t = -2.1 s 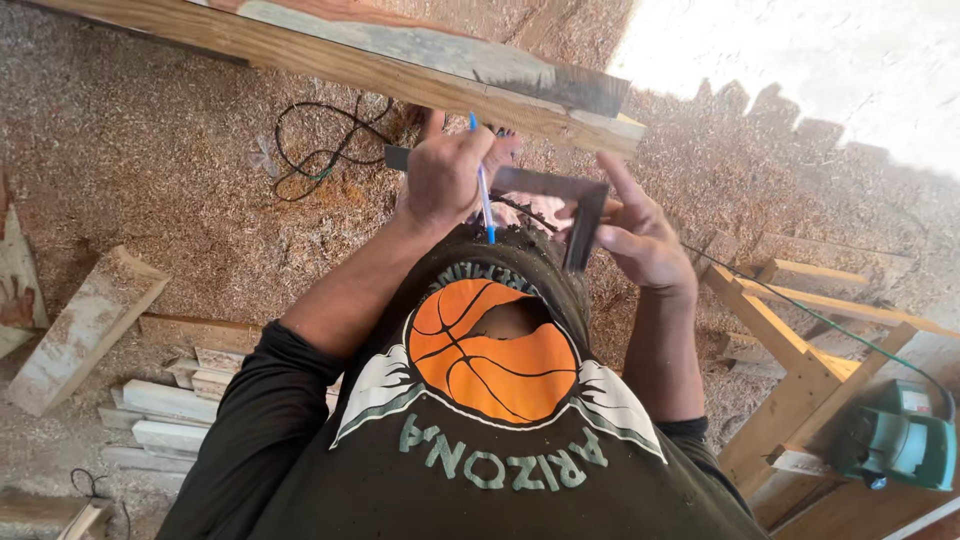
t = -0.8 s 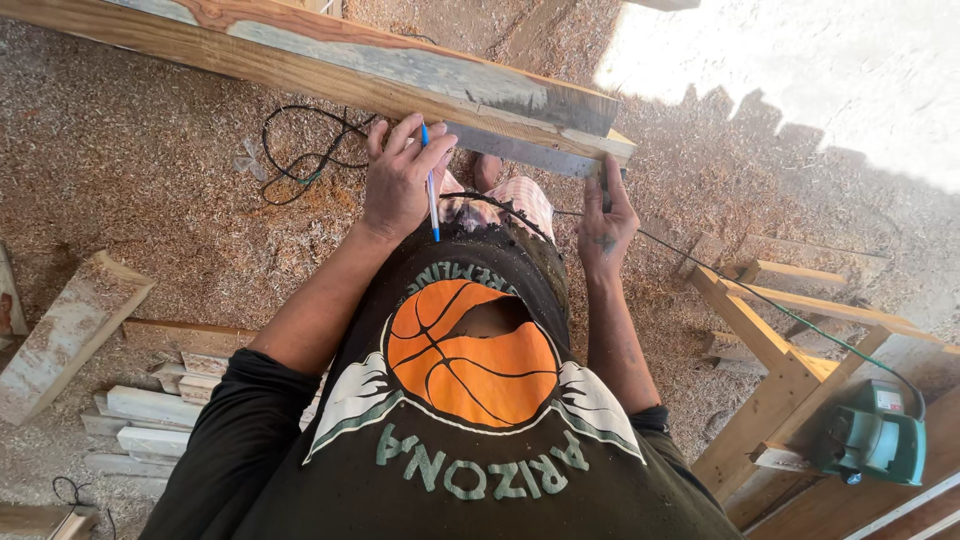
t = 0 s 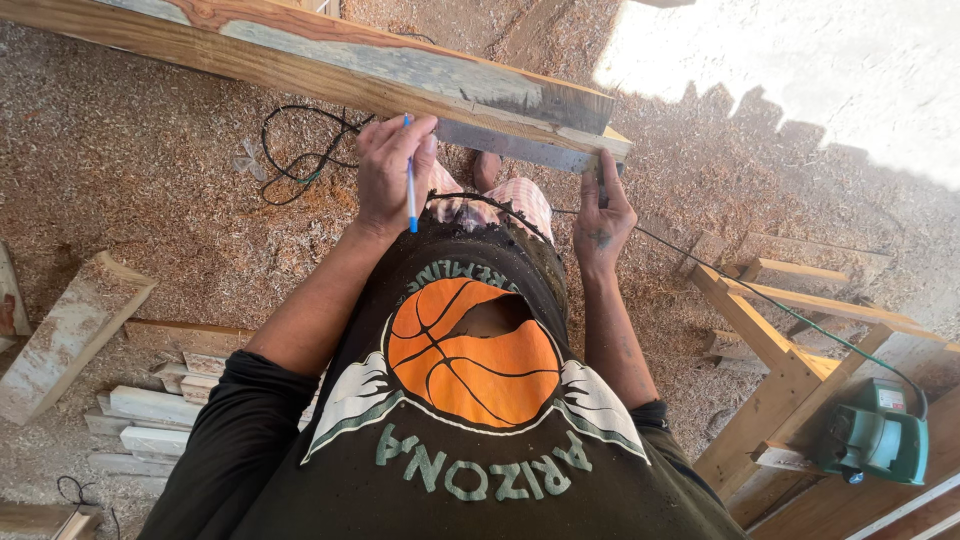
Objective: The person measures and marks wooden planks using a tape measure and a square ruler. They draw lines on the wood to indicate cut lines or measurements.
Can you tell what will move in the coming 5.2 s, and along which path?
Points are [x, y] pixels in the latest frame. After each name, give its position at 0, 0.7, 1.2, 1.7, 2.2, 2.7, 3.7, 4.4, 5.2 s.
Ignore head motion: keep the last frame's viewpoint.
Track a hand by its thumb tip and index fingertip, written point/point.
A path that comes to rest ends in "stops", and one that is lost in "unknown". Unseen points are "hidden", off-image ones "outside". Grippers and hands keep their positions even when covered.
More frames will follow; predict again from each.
blue and clear ballpoint pen: [410, 174] [410, 162] [414, 165] [409, 131] [409, 132] [475, 143] [401, 140] [295, 300] hidden
metal try square with dark handle: [522, 148] [521, 147] [520, 147] [523, 147] [523, 149] [533, 150] [507, 155] [311, 157] outside
left hand: [432, 140]/[433, 125] [430, 134]/[421, 132] [434, 138]/[428, 141] [434, 120]/[428, 122] [437, 121]/[430, 123] [497, 137]/[497, 138] [428, 116]/[425, 120] [293, 291]/[300, 288] [96, 292]/[121, 287]
right hand: [587, 175]/[603, 152] [586, 171]/[606, 149] [587, 174]/[608, 152] [587, 174]/[606, 151] [587, 173]/[605, 151] [585, 171]/[605, 148] [570, 170]/[590, 142] [348, 132]/[335, 87] outside

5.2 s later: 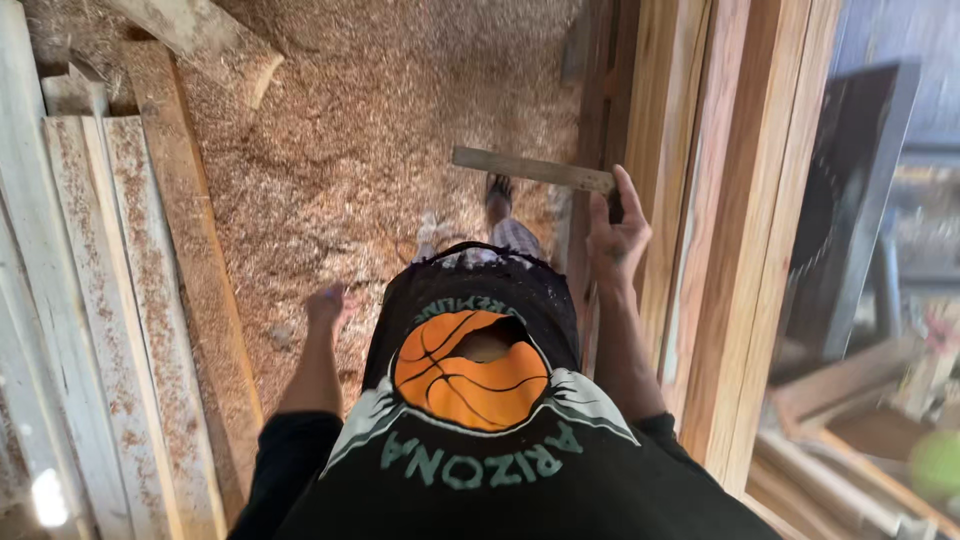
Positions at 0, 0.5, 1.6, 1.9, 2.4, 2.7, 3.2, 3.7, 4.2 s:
metal try square with dark handle: [540, 171] outside outside outside outside outside outside outside outside
left hand: [347, 266]/[351, 271] [366, 126]/[369, 138] outside outside outside outside outside outside outside
right hand: [596, 193]/[619, 168] outside outside outside outside outside outside outside outside

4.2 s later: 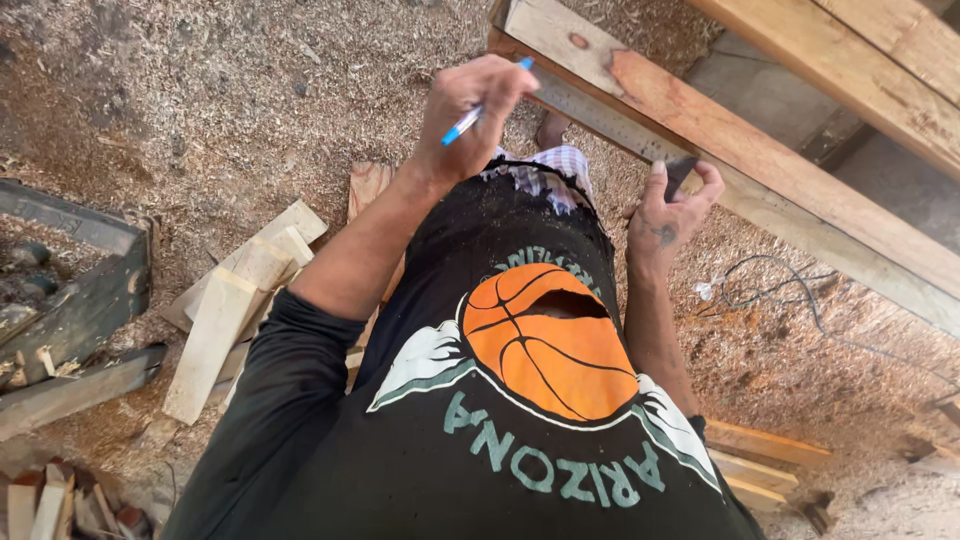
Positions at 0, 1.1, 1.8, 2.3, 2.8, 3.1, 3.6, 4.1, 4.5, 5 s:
blue and clear ballpoint pen: [485, 105] [576, 118] [566, 109] [570, 112] [461, 57] [467, 56] [480, 63] [369, 33] [413, 78] [393, 60]
metal try square with dark handle: [605, 123] [601, 128] [595, 121] [597, 124] [586, 117] [587, 119] [589, 119] [588, 112] [604, 120] [634, 155]
left hand: [512, 79]/[529, 77] [602, 117]/[594, 115] [592, 109]/[586, 111] [591, 109]/[585, 112] [490, 49]/[485, 63] [492, 51]/[488, 63] [502, 55]/[498, 71] [394, 9]/[404, 3] [427, 41]/[444, 32] [415, 20]/[428, 14]
right hand: [660, 163]/[695, 160] [637, 157]/[674, 157] [639, 156]/[675, 157] [639, 158]/[675, 158] [640, 159]/[677, 157] [643, 161]/[679, 160] [647, 161]/[681, 160] [651, 163]/[684, 161] [660, 169]/[697, 162] [715, 148]/[749, 130]

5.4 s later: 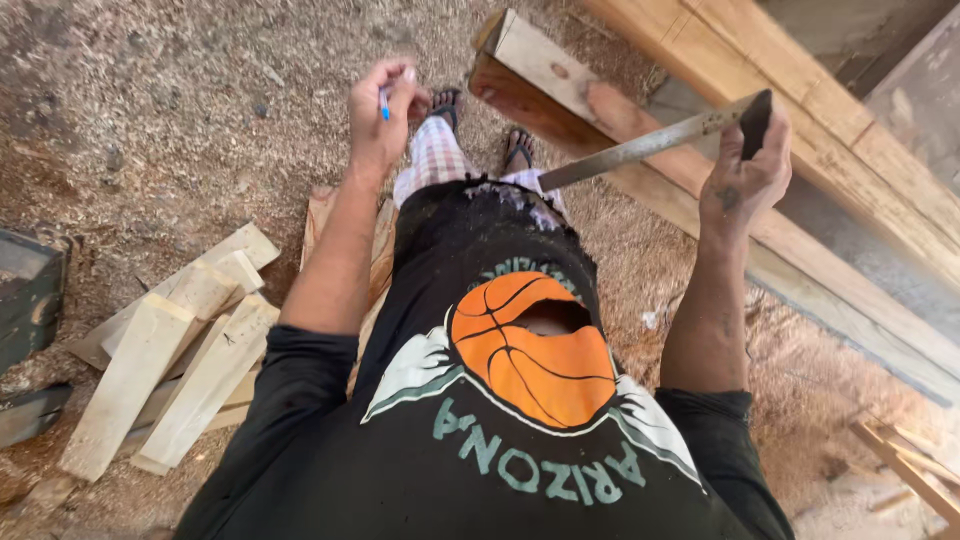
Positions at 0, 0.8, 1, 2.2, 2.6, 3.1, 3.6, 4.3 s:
blue and clear ballpoint pen: [384, 102] [485, 188] [522, 215] [510, 200] [520, 218] [480, 179] [453, 141] [511, 194]
metal try square with dark handle: [657, 141] [602, 130] [594, 159] [595, 162] [601, 153] [624, 155] [564, 171] [645, 156]
left hand: [415, 70]/[421, 60] [523, 176]/[519, 164] [553, 213]/[550, 205] [541, 193]/[541, 189] [551, 218]/[546, 209] [523, 171]/[518, 168] [494, 134]/[491, 124] [540, 209]/[532, 200]
right hand: [742, 119]/[779, 100] [664, 105]/[692, 74] [654, 113]/[668, 87] [656, 112]/[670, 98] [662, 112]/[680, 97] [704, 163]/[715, 156] [616, 229]/[627, 225] [731, 141]/[758, 114]

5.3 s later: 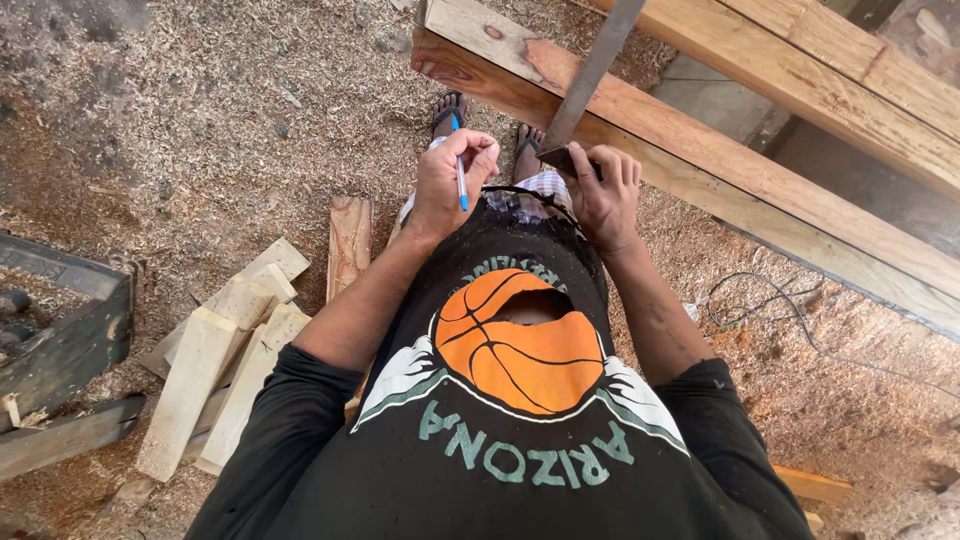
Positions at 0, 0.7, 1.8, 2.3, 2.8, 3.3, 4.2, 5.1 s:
blue and clear ballpoint pen: [459, 162] [509, 155] [504, 157] [478, 168] [491, 200] [510, 190] [516, 153] [518, 144]
metal try square with dark handle: [591, 72] [589, 70] [587, 73] [596, 157] [535, 149] [543, 143] [547, 130] [551, 130]
left hand: [494, 148]/[494, 148] [526, 149]/[527, 132] [519, 146]/[519, 132] [522, 178]/[513, 128] [523, 178]/[509, 170] [531, 159]/[530, 155] [534, 137]/[529, 119] [537, 129]/[535, 114]
right hand: [563, 173]/[571, 144] [558, 171]/[562, 144] [556, 171]/[562, 146] [658, 185]/[644, 163] [567, 168]/[584, 107] [590, 142]/[581, 122] [585, 139]/[577, 124] [581, 155]/[577, 124]

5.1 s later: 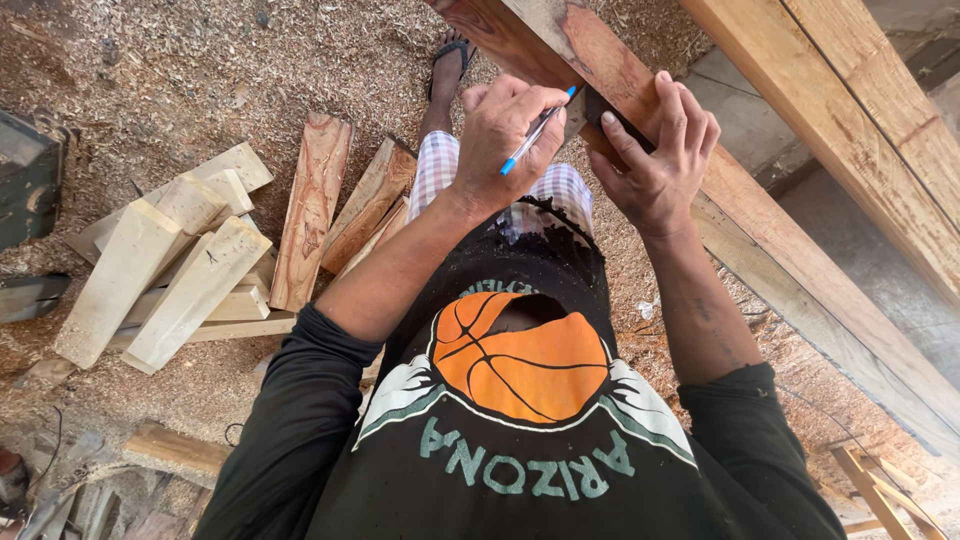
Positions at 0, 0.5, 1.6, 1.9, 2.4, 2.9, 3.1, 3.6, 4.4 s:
blue and clear ballpoint pen: [538, 131] [548, 124] [495, 176] [512, 143] [544, 116] [486, 180] [456, 153] [420, 122] [422, 79]
metal try square with dark handle: [574, 117] [581, 114] [553, 132] [559, 128] [578, 109] [550, 127] [516, 100] [479, 67] [497, 49]
left hand: [563, 119]/[565, 101] [575, 113]/[578, 97] [524, 154]/[528, 160] [528, 129]/[533, 114] [567, 107]/[566, 99] [513, 159]/[521, 170] [484, 134]/[489, 148] [447, 95]/[451, 112] [438, 54]/[447, 41]
right hand: [598, 151]/[604, 119] [598, 151]/[604, 119] [607, 153]/[607, 116] [609, 149]/[607, 114] [607, 150]/[604, 116] [605, 148]/[605, 110] [582, 125]/[579, 78] [552, 98]/[540, 42] [545, 90]/[536, 36]

